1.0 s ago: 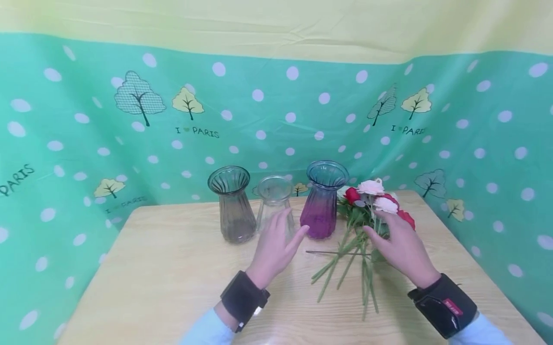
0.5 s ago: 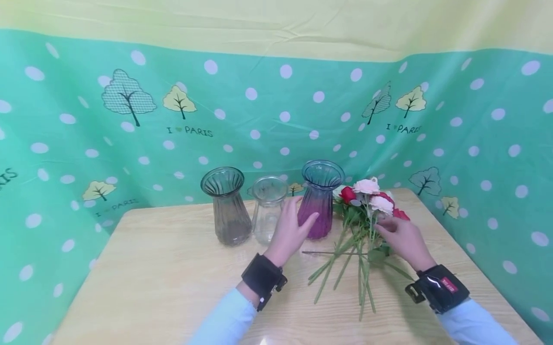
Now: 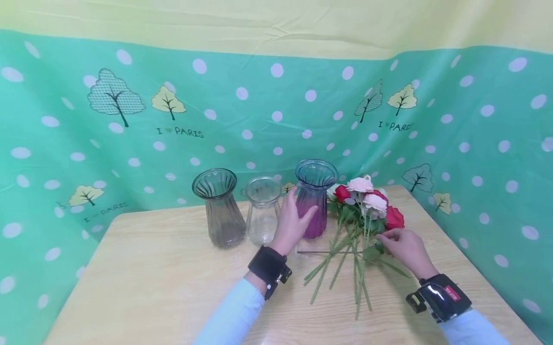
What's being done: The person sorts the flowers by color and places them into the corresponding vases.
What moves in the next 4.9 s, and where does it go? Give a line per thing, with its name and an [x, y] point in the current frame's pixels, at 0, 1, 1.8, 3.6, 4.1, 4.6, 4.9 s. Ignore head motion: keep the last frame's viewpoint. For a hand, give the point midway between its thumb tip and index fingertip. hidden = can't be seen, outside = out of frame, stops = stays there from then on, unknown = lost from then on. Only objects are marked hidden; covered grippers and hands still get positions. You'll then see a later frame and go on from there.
single pale pink rose: [401, 239] [401, 239] [401, 241] hidden hidden [439, 152] [412, 141]
right hand: [379, 239] [381, 249] [380, 257] unknown

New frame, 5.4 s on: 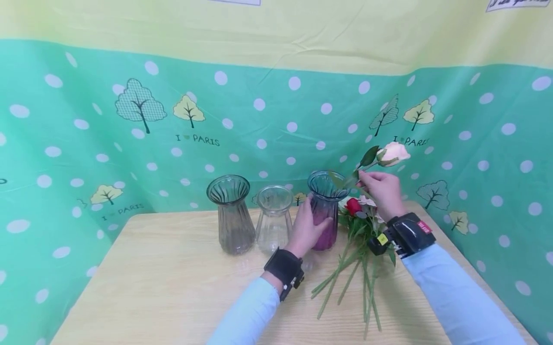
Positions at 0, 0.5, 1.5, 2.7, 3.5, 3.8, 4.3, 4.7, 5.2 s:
single pale pink rose: [393, 153] [380, 154] [364, 156] [358, 157] stops
pink multi-bloom flower stem: [368, 202] [368, 202] [368, 202] [368, 202] [379, 212] [381, 209] [404, 208] [421, 199] [471, 179]
right hand: [358, 174] [350, 177] [347, 175] [382, 251] [377, 249] [382, 244] [388, 247] [394, 224] [425, 188]

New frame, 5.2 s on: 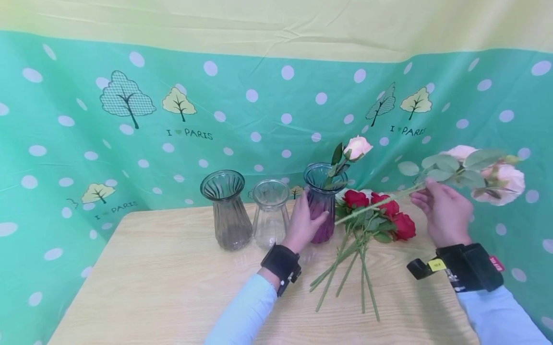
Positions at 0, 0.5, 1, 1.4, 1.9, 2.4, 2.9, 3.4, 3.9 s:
pink multi-bloom flower stem: [480, 171] [499, 166] [498, 159] [484, 145] [492, 138] [464, 136] [422, 138] [401, 142] [392, 149]
right hand: [424, 180] [435, 166] [422, 160] [407, 153] [413, 149] [393, 152] [365, 162] [353, 169] [360, 172]

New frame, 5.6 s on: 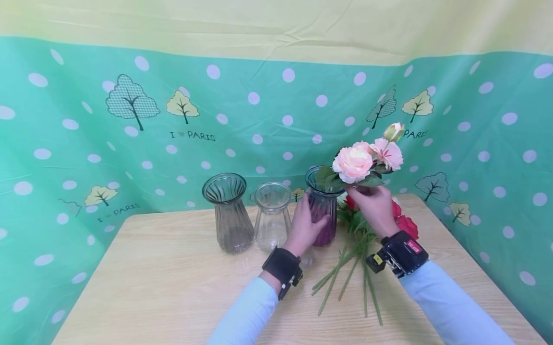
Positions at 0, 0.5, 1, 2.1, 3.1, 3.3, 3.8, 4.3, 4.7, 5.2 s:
red rose: [351, 202] [351, 202] [351, 202] [351, 202] [355, 204] [357, 203] [371, 204] [407, 202] [435, 204] [443, 207]
left hand: [315, 203] [316, 203] [314, 203] [267, 218] [263, 214] [264, 214] unknown
right hand: [348, 181] [349, 185] [365, 201] [353, 238] [346, 245] [346, 245] [351, 243] [362, 230] [378, 210] [369, 194]

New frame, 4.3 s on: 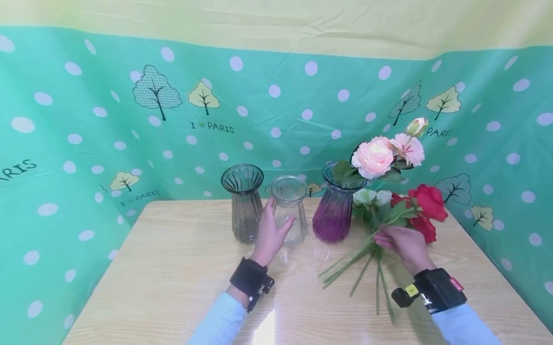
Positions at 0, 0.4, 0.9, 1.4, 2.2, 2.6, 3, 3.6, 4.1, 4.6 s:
red rose: [429, 202] [461, 205] [467, 208] [454, 195] [417, 193] [392, 176] [367, 167] [355, 156] [327, 143] [300, 134]
right hand: [378, 228] [396, 209] [389, 193] [366, 188] [337, 189] [321, 187] [308, 187] [305, 181] [290, 182] [278, 183]

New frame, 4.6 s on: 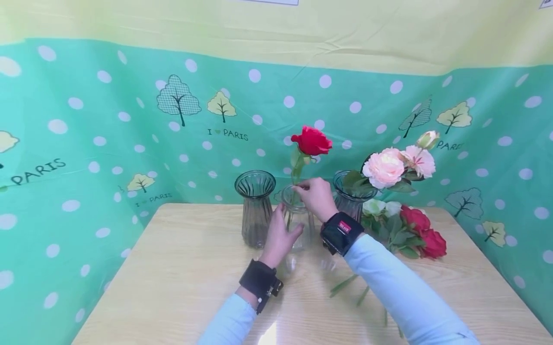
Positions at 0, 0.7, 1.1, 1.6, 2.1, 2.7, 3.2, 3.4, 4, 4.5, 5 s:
red rose: [312, 142] [330, 142] stops
red rose: [415, 219] [415, 219] [415, 219] [415, 219] [415, 219] [415, 219] [417, 216] [418, 216] [416, 217] [414, 216] [447, 214]
right hand: [290, 188] [297, 192] [311, 201] [351, 226] [394, 238] [387, 250] [386, 248] [389, 246] [388, 244] [387, 243] [402, 234]

